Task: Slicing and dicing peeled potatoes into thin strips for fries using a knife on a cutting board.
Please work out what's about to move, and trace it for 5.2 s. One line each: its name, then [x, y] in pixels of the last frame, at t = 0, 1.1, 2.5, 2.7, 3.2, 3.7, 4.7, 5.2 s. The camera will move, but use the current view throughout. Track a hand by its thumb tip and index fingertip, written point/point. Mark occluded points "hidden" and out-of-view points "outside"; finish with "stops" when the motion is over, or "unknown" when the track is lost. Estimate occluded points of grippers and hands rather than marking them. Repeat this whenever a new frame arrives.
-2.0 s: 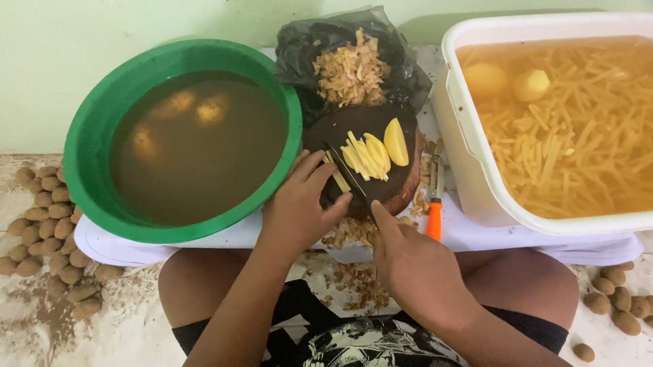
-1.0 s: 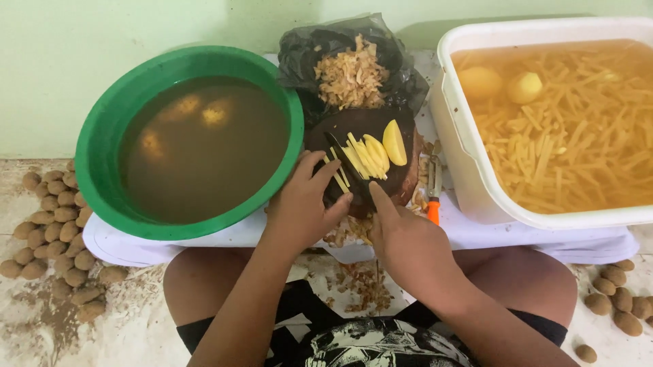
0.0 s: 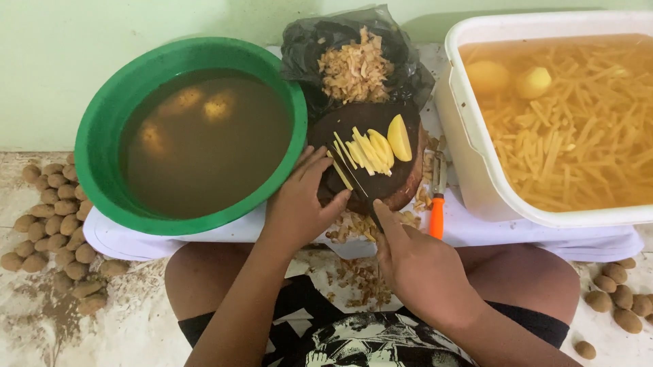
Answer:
black-handled kitchen knife: [366, 195] [361, 187] [421, 175] [424, 176] [371, 200] [374, 194] [369, 200] [368, 200]
thin potato slice: [341, 173] [340, 172] [356, 180] [354, 177] [335, 167] [340, 171] stops
left hand: [345, 194]/[331, 158] [348, 194]/[329, 157] [331, 162]/[344, 172] [331, 153]/[344, 164] [301, 177]/[319, 174] [334, 175]/[335, 184] [345, 187]/[344, 180] [342, 190]/[344, 181]
right hand: [383, 243]/[378, 204] [381, 233]/[374, 196] [439, 227]/[442, 192] [441, 228]/[443, 192] [393, 245]/[387, 207] [395, 239]/[393, 204] [384, 244]/[383, 209] [388, 248]/[382, 212]

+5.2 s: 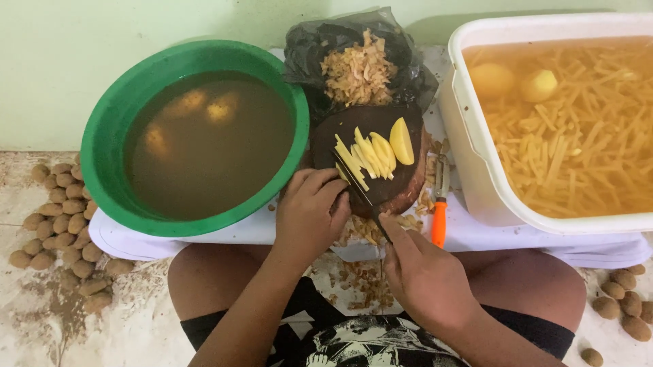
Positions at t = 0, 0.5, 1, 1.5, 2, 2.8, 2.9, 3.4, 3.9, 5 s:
black-handled kitchen knife: [369, 203] [371, 202] [370, 205] [383, 215] [395, 197] [389, 198] [389, 197] [385, 193] [396, 217] [420, 201]
left hand: [343, 193]/[346, 184] [344, 193]/[340, 173] [344, 194]/[342, 164] [343, 196]/[338, 176] [364, 188]/[353, 160] [359, 192]/[353, 155] [359, 191]/[351, 157] [357, 192]/[355, 157] [359, 194]/[350, 159] [368, 179]/[356, 143]
right hand: [389, 252]/[384, 216] [392, 250]/[385, 216] [393, 252]/[385, 219] [411, 267]/[403, 229] [418, 251]/[414, 213] [407, 240]/[402, 205] [409, 239]/[402, 204] [404, 240]/[399, 205] [429, 270]/[411, 236] [450, 258]/[441, 222]

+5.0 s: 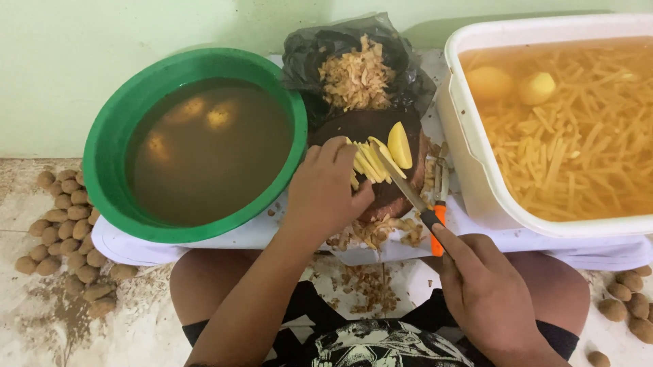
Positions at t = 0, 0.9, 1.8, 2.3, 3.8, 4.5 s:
black-handled kitchen knife: [419, 205] [436, 199] [446, 198] [411, 218] [394, 195] [408, 186]
thick peeled potato slice: [383, 153] [383, 153] [381, 145] [353, 137] [348, 187] [347, 182]
left hand: [366, 183]/[354, 148] [368, 181]/[374, 157] [395, 171]/[384, 126] [369, 145]/[354, 129] [361, 202]/[349, 170] [358, 192]/[349, 160]
right hand: [450, 262]/[440, 226] [456, 255]/[461, 218] [466, 259]/[473, 222] [437, 270]/[431, 234] [410, 237]/[410, 204] [434, 230]/[425, 193]

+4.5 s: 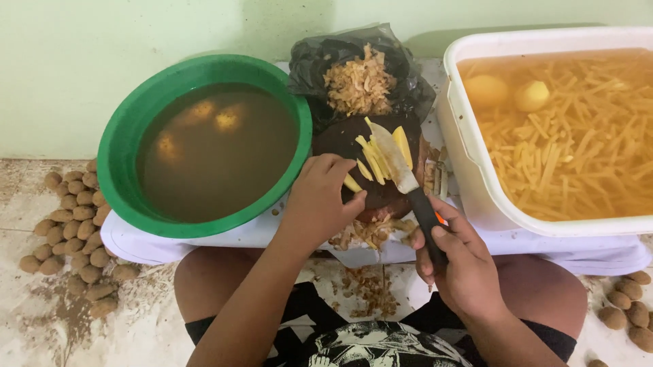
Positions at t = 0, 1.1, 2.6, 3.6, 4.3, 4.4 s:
black-handled kitchen knife: [410, 188] [409, 198] [380, 209] [376, 212] [371, 197] [373, 195]
left hand: [362, 193]/[353, 161] [373, 187]/[357, 145] [356, 191]/[349, 178] stops
right hand: [435, 229]/[426, 194] [420, 246]/[422, 209] [404, 261]/[396, 221] [397, 267]/[390, 226] [388, 244]/[383, 207] [389, 242]/[386, 205]

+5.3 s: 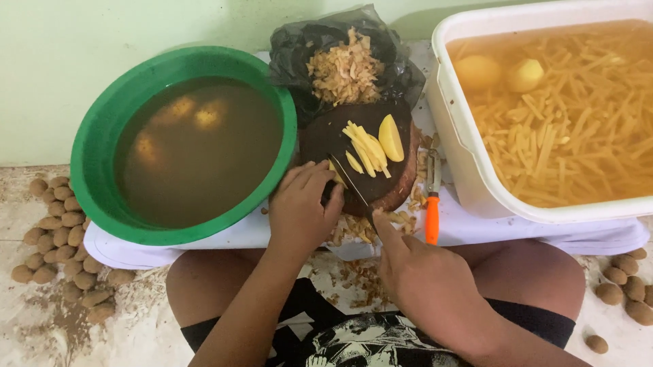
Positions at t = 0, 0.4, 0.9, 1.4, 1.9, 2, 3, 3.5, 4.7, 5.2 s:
black-handled kitchen knife: [366, 205] [357, 190] [367, 205] [365, 207] [365, 211] [364, 210] [369, 191] [373, 194] [382, 198] [384, 199]
left hand: [338, 186]/[333, 174] [338, 186]/[333, 175] [337, 185]/[332, 175] [333, 185]/[330, 173] [332, 184]/[330, 174] [332, 184]/[330, 174] [337, 181]/[336, 165] [328, 183]/[350, 178] [334, 195]/[339, 157] [342, 203]/[335, 172]
right hand: [388, 257]/[381, 214] [382, 245]/[371, 201] [393, 257]/[386, 217] [390, 257]/[380, 215] [387, 265]/[380, 220] [387, 265]/[378, 219] [406, 244]/[378, 208] [422, 242]/[384, 209] [400, 239]/[394, 199] [402, 242]/[399, 201]

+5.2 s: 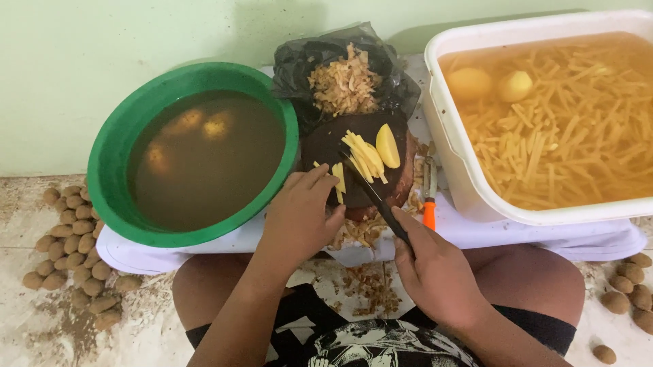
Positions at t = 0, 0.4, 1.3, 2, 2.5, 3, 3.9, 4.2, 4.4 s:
black-handled kitchen knife: [381, 205] [376, 206] [368, 222] [374, 212] [364, 209] [353, 207] [349, 209] [356, 209] [355, 198]
thick peeled potato slice: [324, 178] [330, 188] [321, 185] [329, 179] [331, 179] [331, 179] [332, 182] stops
left hand: [341, 209]/[334, 179] [349, 203]/[338, 183] [331, 206]/[321, 178] [332, 198]/[328, 179] [332, 194]/[329, 177] [332, 195]/[328, 177] [315, 194]/[332, 169] [321, 201]/[335, 166] [323, 197]/[330, 168]
right hand: [398, 246]/[395, 207] [392, 246]/[391, 210] [389, 270]/[382, 232] [390, 260]/[390, 224] [380, 255]/[375, 218] [365, 258]/[360, 216] [363, 261]/[354, 221] [369, 261]/[362, 222] [369, 246]/[364, 207]

